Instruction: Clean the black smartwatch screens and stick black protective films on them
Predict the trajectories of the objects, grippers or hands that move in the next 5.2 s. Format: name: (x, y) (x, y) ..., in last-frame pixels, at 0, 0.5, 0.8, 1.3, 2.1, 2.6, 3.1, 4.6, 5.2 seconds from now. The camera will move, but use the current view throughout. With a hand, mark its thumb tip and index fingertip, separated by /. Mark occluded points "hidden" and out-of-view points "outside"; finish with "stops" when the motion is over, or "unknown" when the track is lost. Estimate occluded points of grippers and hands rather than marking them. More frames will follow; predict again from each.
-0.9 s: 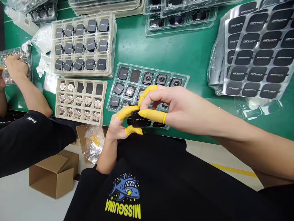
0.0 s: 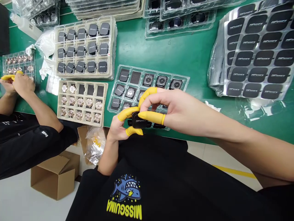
black square smartwatch: (138, 120) (138, 120) (138, 120) (138, 119) (138, 119) (138, 75) (134, 76) stops
black protective film: (140, 121) (140, 121) (140, 121) (138, 119) (138, 119) (138, 75) (134, 76) stops
black square smartwatch: (131, 93) (131, 93) (131, 93) (131, 93) (131, 93) (131, 93) (131, 93) (138, 118) (135, 123)
small clear sheet of black films: (155, 125) (154, 125) (154, 125) (153, 125) (153, 128) (142, 123) (139, 131) (144, 135) (142, 136)
left hand: (139, 138)/(136, 109) (139, 138)/(136, 109) (140, 138)/(136, 109) (138, 134)/(134, 108) (141, 133)/(137, 110) (131, 119)/(125, 101) (127, 126)/(124, 110) (139, 130)/(136, 112) (141, 135)/(135, 114)
right hand: (136, 117)/(143, 119) (138, 115)/(142, 119) (137, 115)/(142, 119) (141, 114)/(138, 108) (140, 112)/(143, 118) (137, 75)/(140, 76) (133, 86)/(134, 84) (134, 116)/(137, 116) (136, 117)/(137, 121)

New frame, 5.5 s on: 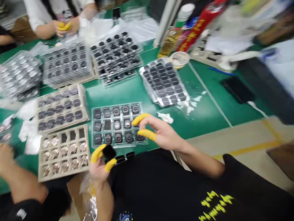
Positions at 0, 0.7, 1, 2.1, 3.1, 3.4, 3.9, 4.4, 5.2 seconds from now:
black square smartwatch: (109, 153) (106, 152) (109, 151) (117, 154) (116, 150) (115, 147) (115, 146) (112, 149) (114, 147)
small white cleaning cloth: (165, 117) (165, 117) (165, 117) (113, 146) (112, 143) (112, 142) (119, 146) (122, 136) (107, 146)
small clear sheet of black films: (123, 156) (125, 156) (127, 157) hidden (129, 161) stops
left hand: (115, 159)/(104, 146) (113, 159)/(99, 145) (114, 160)/(102, 143) (130, 166)/(116, 149) (126, 160)/(112, 142) (124, 157)/(112, 140) (124, 155)/(112, 138) (122, 160)/(109, 141) (124, 157)/(111, 139)
right hand: (139, 131)/(143, 131) (192, 99)/(193, 96) (176, 115)/(176, 112) (120, 147)/(116, 149) (110, 146)/(112, 145) (111, 146)/(114, 142) (107, 145)/(116, 141) (113, 135)/(118, 133) (109, 146)/(109, 148)

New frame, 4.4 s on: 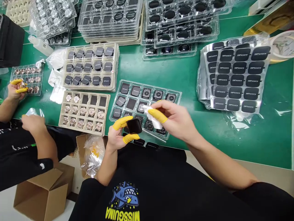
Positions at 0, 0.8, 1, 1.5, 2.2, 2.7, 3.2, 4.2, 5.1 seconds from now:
small white cleaning cloth: (153, 118) (131, 121) (133, 128) (140, 119) (147, 122) (145, 119) (139, 123) (137, 120) (132, 123)
small clear sheet of black films: (146, 142) (147, 142) (145, 142) (148, 144) (148, 147) stops
left hand: (140, 140)/(132, 118) (142, 139)/(133, 116) (142, 137)/(133, 117) (142, 146)/(132, 119) (140, 148)/(129, 120) (143, 150)/(132, 120) (145, 148)/(137, 121) (143, 146)/(134, 119) (141, 144)/(132, 120)
right hand: (145, 113)/(148, 113) (133, 122)/(132, 124) (135, 129)/(134, 131) (145, 120)/(143, 122) (151, 123)/(151, 125) (150, 119)/(150, 122) (144, 121)/(140, 124) (143, 119)/(139, 122) (135, 122)/(132, 125)

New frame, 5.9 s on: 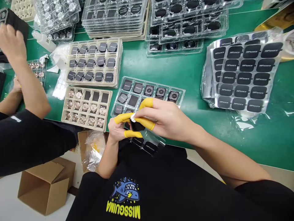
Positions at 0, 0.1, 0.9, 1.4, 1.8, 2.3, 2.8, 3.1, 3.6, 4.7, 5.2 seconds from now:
black square smartwatch: (137, 125) (136, 127) (135, 126) (136, 125) (135, 127) (131, 125) (133, 127) (134, 127) (135, 125) (134, 129) (142, 133)
small white cleaning cloth: (133, 118) (131, 121) (138, 122) (146, 130) (144, 119) (148, 128) (144, 122) (141, 123) (137, 130) (205, 121) (210, 126)
small clear sheet of black films: (147, 144) (147, 144) (148, 145) (147, 145) (148, 145) (145, 143) (146, 144) (146, 144) (145, 145) (146, 139) (156, 136)
left hand: (140, 142)/(133, 117) (140, 140)/(132, 116) (140, 144)/(132, 117) (140, 142)/(132, 122) (141, 146)/(131, 117) (137, 144)/(126, 115) (139, 148)/(130, 116) (141, 147)/(131, 117) (145, 145)/(135, 122) (141, 146)/(125, 120) (146, 148)/(136, 124)
right hand: (138, 117)/(133, 120) (135, 120)/(131, 122) (144, 120)/(138, 123) (150, 124)/(149, 131) (149, 118)/(145, 122) (153, 125)/(149, 131) (148, 122)/(145, 125) (147, 123)/(141, 126) (142, 129)/(140, 133) (199, 119)/(200, 119) (149, 139)/(148, 131)

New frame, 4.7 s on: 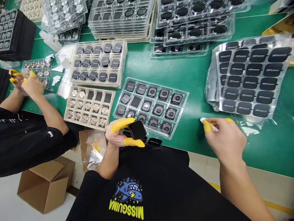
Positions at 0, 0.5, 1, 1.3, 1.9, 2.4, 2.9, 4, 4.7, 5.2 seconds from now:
black square smartwatch: (137, 130) (144, 134) (144, 148) (146, 145) (153, 144) (152, 144) (152, 144) (146, 133) (141, 135) (141, 136)
black protective film: hidden hidden (144, 124) (144, 122) (148, 125) (149, 123) (152, 117) (159, 137) (150, 139) (148, 139)
small white cleaning cloth: (209, 125) (218, 129) stops
small clear sheet of black films: (149, 141) (159, 138) (155, 138) (155, 136) (162, 138) (161, 137) (162, 134) (162, 142) (158, 145) (157, 145)
left hand: (144, 147)/(128, 121) (148, 149)/(139, 125) (146, 169)/(143, 137) (151, 166)/(145, 134) (158, 159)/(153, 137) (159, 161)/(154, 137) (159, 164)/(153, 136) (147, 154)/(143, 124) (144, 153)/(138, 124) (145, 155)/(137, 128)
right hand: (203, 123)/(204, 122) (151, 140)/(151, 132) (157, 131)/(157, 129) (157, 129)/(155, 128) (153, 122)/(155, 123) (151, 120)/(155, 121) (157, 111)/(159, 114) (158, 132)/(167, 132) (148, 135)/(157, 137) (148, 136)/(155, 138)

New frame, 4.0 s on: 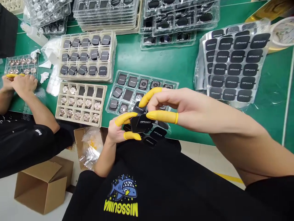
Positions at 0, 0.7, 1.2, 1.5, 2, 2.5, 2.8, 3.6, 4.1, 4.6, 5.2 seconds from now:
black square smartwatch: (136, 124) (133, 127) (133, 128) (134, 128) (134, 128) (134, 128) (135, 127) (134, 126) (136, 125) (134, 124) (129, 95)
black protective film: (145, 123) (137, 127) (136, 128) (136, 128) (136, 128) (136, 128) (135, 128) (134, 126) (136, 125) (134, 124) (129, 95)
small clear sheet of black films: (152, 131) (149, 135) (149, 135) (149, 135) (149, 134) (148, 135) (149, 134) (148, 132) (145, 139) (139, 137) (113, 133)
left hand: (138, 144)/(134, 115) (136, 143)/(130, 116) (137, 146)/(128, 120) (138, 147)/(131, 120) (138, 147)/(134, 119) (138, 148)/(132, 119) (139, 147)/(132, 117) (135, 145)/(130, 116) (138, 141)/(132, 117) (137, 134)/(132, 114) (102, 127)/(94, 113)
right hand: (143, 118)/(153, 119) (134, 122)/(144, 124) (136, 124)/(143, 125) (138, 124)/(143, 125) (139, 124)/(142, 126) (138, 124)/(142, 125) (138, 123)/(142, 125) (138, 118)/(136, 111) (130, 122)/(137, 123) (123, 122)/(131, 121) (128, 92)/(129, 95)

